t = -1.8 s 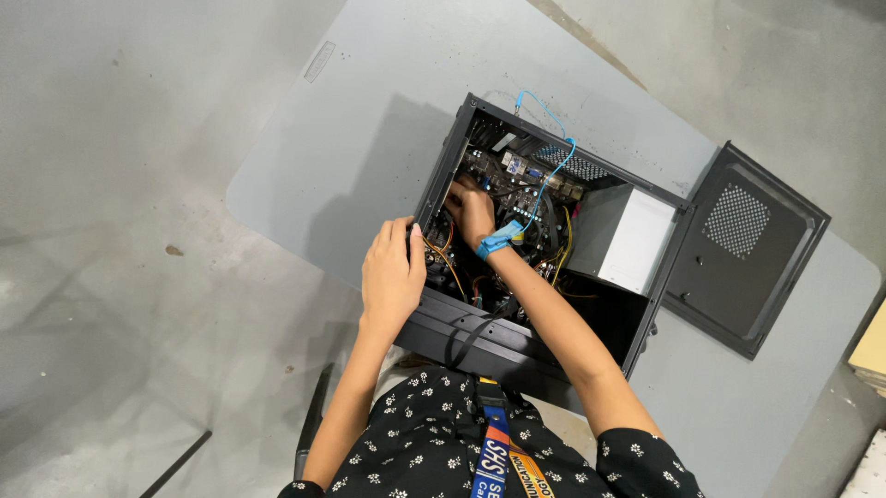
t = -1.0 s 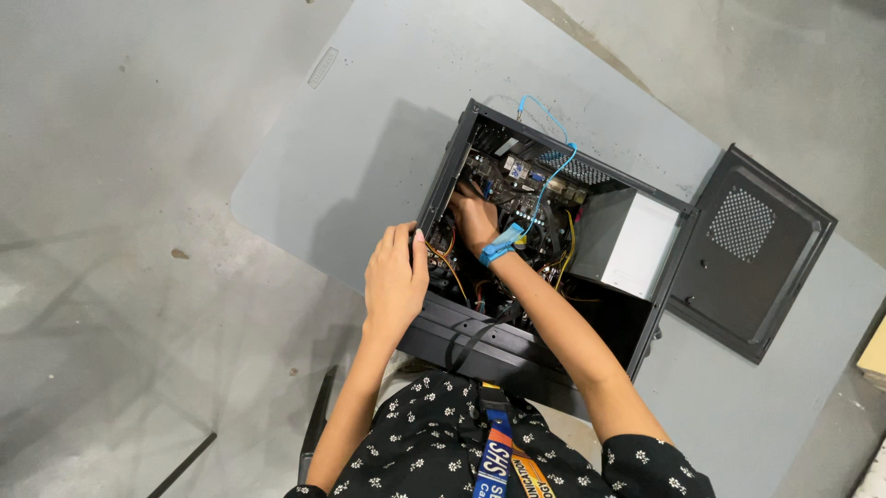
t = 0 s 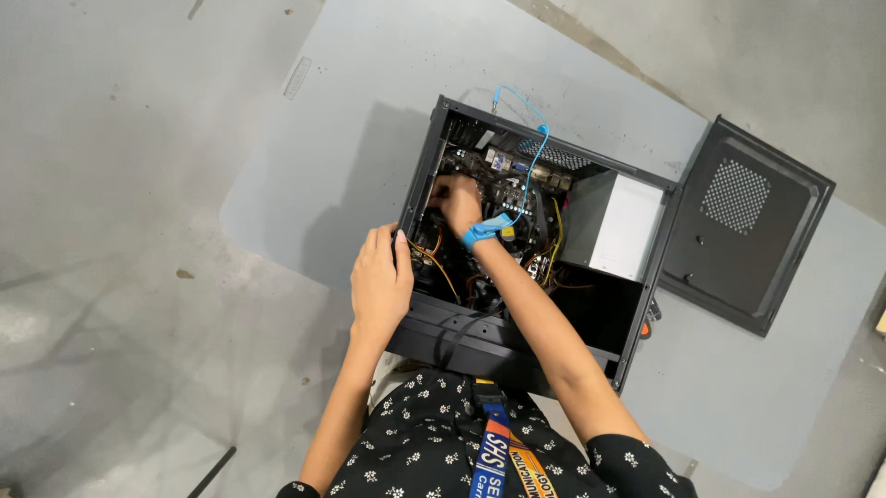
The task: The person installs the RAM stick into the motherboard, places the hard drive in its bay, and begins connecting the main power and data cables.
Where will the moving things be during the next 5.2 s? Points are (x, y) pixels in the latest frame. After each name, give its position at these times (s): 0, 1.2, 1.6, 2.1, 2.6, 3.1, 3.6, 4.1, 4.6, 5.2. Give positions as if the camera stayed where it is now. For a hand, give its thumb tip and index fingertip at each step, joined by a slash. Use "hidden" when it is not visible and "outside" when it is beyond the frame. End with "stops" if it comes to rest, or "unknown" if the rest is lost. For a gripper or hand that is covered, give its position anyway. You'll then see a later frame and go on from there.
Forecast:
flat black cable with small connectors: (461, 332) (461, 332) (461, 332) (461, 332) (461, 332) (491, 327) (564, 310) (653, 264) (591, 218) (505, 223)
round black looped cable: (395, 237) hidden (396, 289) (362, 310) stops
left hand: (400, 244)/(400, 238) (428, 280)/(391, 253) (413, 285)/(404, 268) (474, 273)/(474, 234) (481, 243)/(481, 239) (485, 242)/(485, 243) (473, 297)/(470, 292) (449, 295)/(466, 312) (437, 302)/(437, 293) (501, 238)/(498, 217)
right hand: (420, 207)/(424, 202) (481, 228)/(472, 219) (545, 275)/(529, 258) (556, 307)/(556, 283) (561, 306)/(556, 283) (504, 334)/(502, 321) (565, 320)/(549, 309) (672, 289)/(670, 245) (609, 224)/(595, 213) (524, 232)/(517, 228)

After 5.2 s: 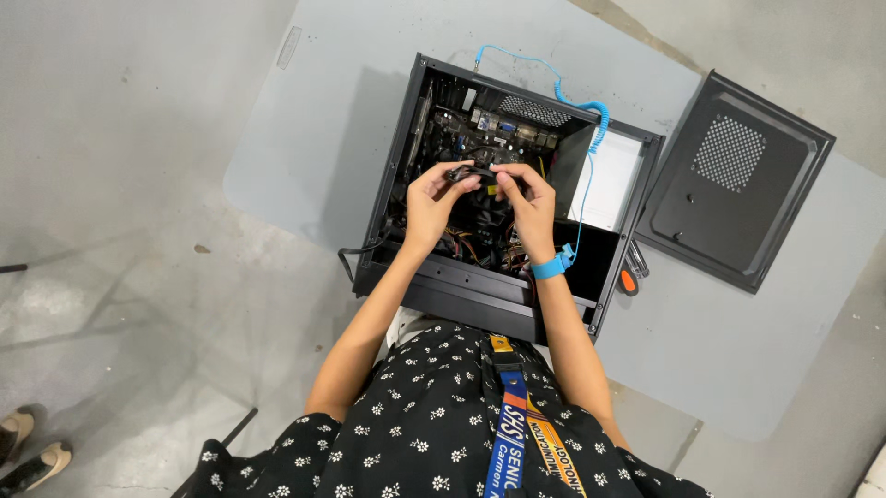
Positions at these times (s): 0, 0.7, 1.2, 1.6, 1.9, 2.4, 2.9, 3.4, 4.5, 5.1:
left hand: (477, 187)/(474, 167) (480, 195)/(483, 197) (480, 196)/(484, 192) (489, 197)/(491, 197) (488, 191)/(492, 195) (487, 197)/(492, 191) (485, 186)/(491, 182) (486, 193)/(489, 189) (479, 182)/(487, 189) (478, 188)/(477, 187)
right hand: (498, 180)/(492, 177) (480, 198)/(484, 183) (482, 198)/(485, 197) (501, 187)/(499, 187) (503, 189)/(501, 187) (491, 194)/(497, 197) (493, 191)/(532, 186) (490, 196)/(516, 175) (495, 189)/(496, 183) (481, 189)/(482, 185)

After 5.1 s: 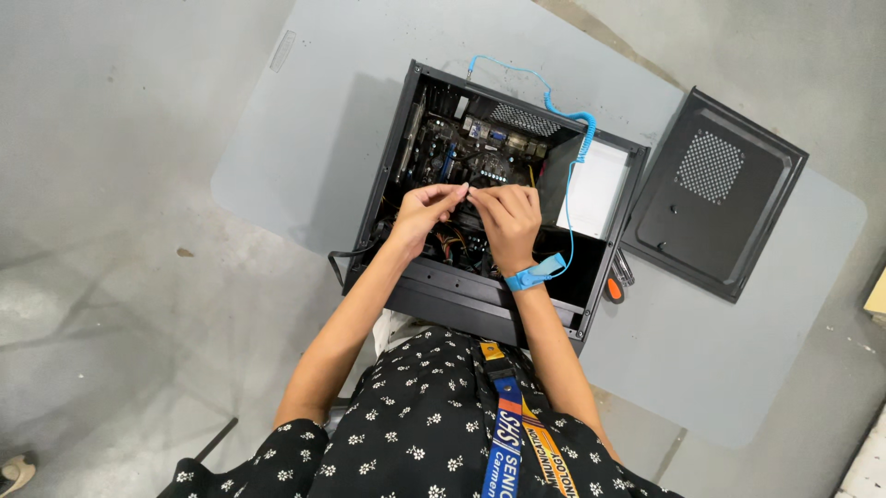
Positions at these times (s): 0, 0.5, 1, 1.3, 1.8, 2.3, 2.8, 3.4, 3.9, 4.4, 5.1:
flat black cable with small connectors: (467, 194) (465, 196) (466, 196) (465, 199) (458, 199) (461, 188) (495, 188) stops
left hand: (469, 196)/(467, 195) (466, 198)/(467, 202) (470, 196)/(470, 199) (474, 196)/(476, 202) (463, 186)/(468, 199) (464, 178)/(469, 189) (498, 190)/(500, 191) (497, 188)/(504, 191) (498, 186)/(504, 193) (500, 185)/(506, 192) (496, 186)/(494, 190)
right hand: (472, 197)/(474, 193) (469, 204)/(472, 201) (470, 205)/(471, 202) (469, 206)/(470, 203) (460, 210)/(465, 206) (464, 200)/(466, 181) (494, 191)/(499, 192) (495, 194)/(501, 193) (490, 193)/(497, 193) (496, 189)/(496, 190) (493, 192)/(494, 185)

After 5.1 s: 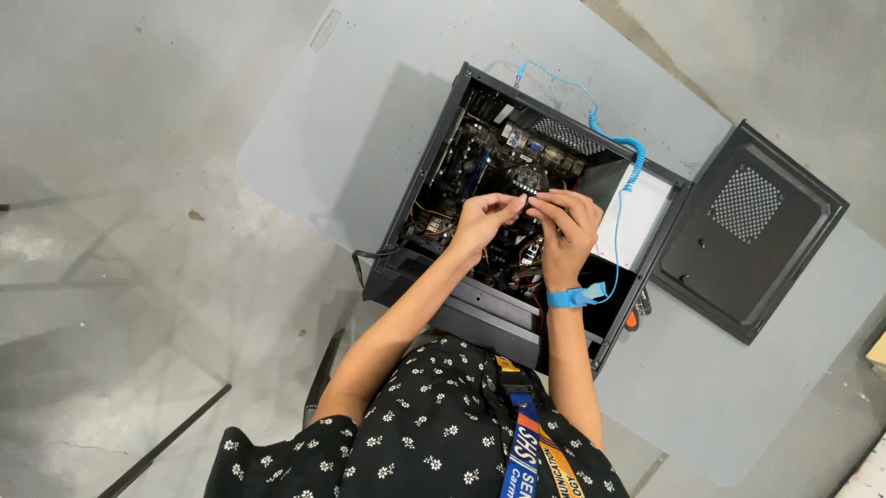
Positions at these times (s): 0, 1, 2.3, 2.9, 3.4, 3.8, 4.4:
flat black cable with small connectors: (527, 202) (524, 204) (533, 205) (531, 206) (538, 205) (535, 206) (472, 185)
left hand: (531, 203)/(528, 205) (527, 204)/(528, 207) (534, 207)/(541, 213) (534, 206)/(539, 209) (528, 198)/(540, 210) (536, 208)/(540, 208) (425, 258)/(426, 239)
right hand: (530, 212)/(532, 204) (524, 213)/(526, 210) (535, 214)/(540, 214) (533, 212)/(536, 214) (541, 212)/(545, 212) (536, 211)/(539, 213) (470, 186)/(471, 190)

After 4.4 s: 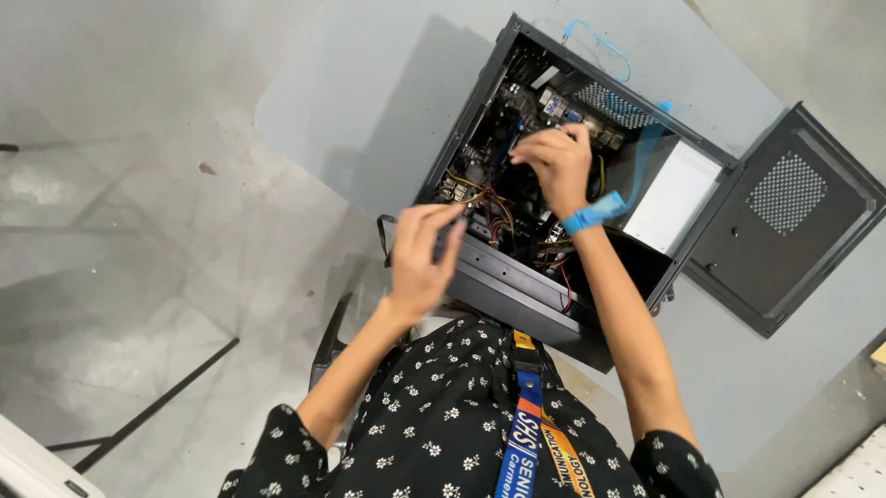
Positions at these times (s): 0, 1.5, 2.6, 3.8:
flat black cable with small connectors: (514, 155) (478, 149) stops
left hand: (463, 231)/(466, 211) (419, 215)/(402, 198) stops
right hand: (511, 156)/(513, 160) (459, 152)/(462, 144) (466, 148)/(492, 122) (467, 155)/(459, 164)

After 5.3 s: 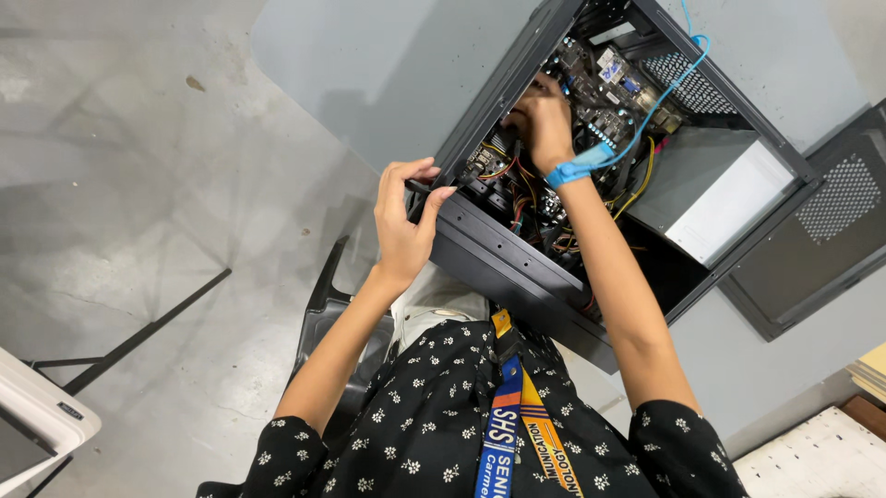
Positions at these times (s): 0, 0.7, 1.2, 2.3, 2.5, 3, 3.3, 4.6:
left hand: (448, 193)/(432, 172) (447, 189)/(432, 171) (446, 191)/(433, 171) (444, 189)/(431, 171) (444, 188)/(431, 170) (444, 187)/(432, 168) (442, 188)/(432, 172) (499, 201)/(507, 183)
right hand: (499, 118)/(535, 66) (507, 132)/(503, 125) (520, 125)/(518, 126) (520, 128)/(512, 126) (516, 131)/(507, 126) (508, 144)/(500, 117) (495, 137)/(496, 118) (502, 123)/(501, 121)

